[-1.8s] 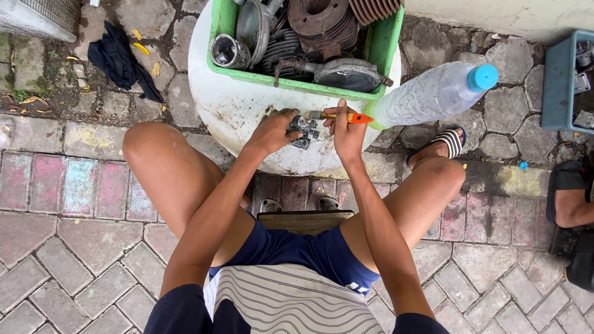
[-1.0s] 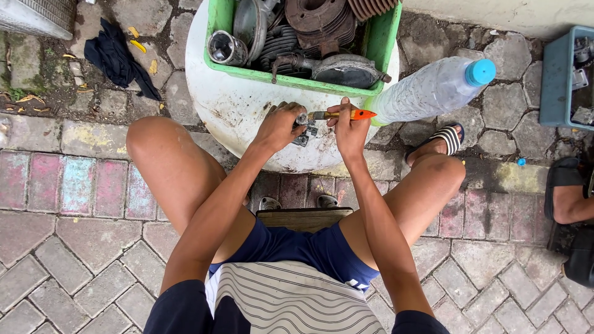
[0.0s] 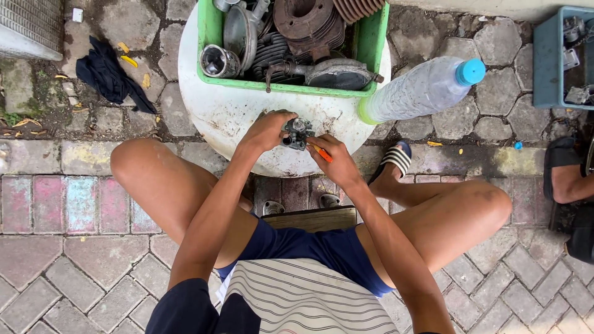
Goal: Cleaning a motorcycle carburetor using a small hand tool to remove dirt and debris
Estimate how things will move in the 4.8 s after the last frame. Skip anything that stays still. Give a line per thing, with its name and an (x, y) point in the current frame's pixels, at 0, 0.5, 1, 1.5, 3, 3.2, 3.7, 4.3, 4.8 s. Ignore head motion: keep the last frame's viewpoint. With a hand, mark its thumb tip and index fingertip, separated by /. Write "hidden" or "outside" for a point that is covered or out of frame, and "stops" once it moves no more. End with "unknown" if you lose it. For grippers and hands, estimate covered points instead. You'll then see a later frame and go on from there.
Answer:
small orange-handled brush: (317, 149) (323, 144) (310, 148) (321, 143) (323, 147) (324, 142) (320, 155) (311, 156) (335, 139)
left hand: (289, 134)/(294, 116) (288, 134)/(291, 115) (284, 143)/(284, 127) (286, 151)/(285, 126) (292, 143)/(286, 125) (291, 148)/(284, 126) (293, 149)/(284, 131) (291, 150)/(282, 133) (293, 150)/(285, 128)
right hand: (310, 147)/(305, 139) (309, 138)/(304, 133) (297, 137)/(294, 136) (309, 140)/(306, 135) (314, 139)/(306, 139) (316, 138)/(307, 138) (307, 146)/(298, 141) (300, 141)/(292, 135) (325, 135)/(314, 135)

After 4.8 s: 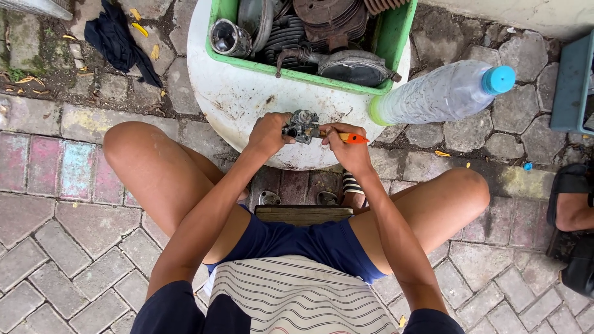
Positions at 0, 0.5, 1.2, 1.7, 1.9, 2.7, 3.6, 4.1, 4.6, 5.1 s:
small orange-handled brush: (342, 136) (334, 136) (330, 132) (328, 124) (320, 121) (314, 144) (324, 121) (308, 107) (286, 92) (280, 97)
left hand: (297, 142)/(291, 118) (304, 148)/(288, 112) (302, 125)/(295, 113) (306, 127)/(293, 118) (305, 126)/(293, 120) (285, 118)/(290, 112) (288, 123)/(294, 110) (308, 139)/(285, 125) (307, 138)/(287, 140) (308, 139)/(287, 136)
right hand: (331, 131)/(320, 129) (320, 125)/(314, 124) (317, 127)/(312, 122) (313, 122)/(313, 122) (311, 121)/(311, 122) (302, 134)/(300, 132) (308, 123)/(310, 123) (293, 109)/(295, 104) (277, 104)/(284, 102) (274, 107)/(283, 103)

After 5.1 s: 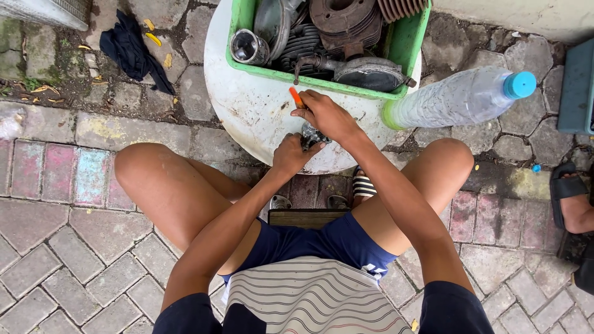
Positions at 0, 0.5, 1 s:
small orange-handled brush: (300, 103) (307, 110) (350, 121)
left hand: (323, 143)/(301, 141) (316, 145)/(300, 138) (308, 135)/(298, 113)
right hand: (294, 113)/(302, 109) (298, 117)/(302, 115) (334, 122)/(334, 123)

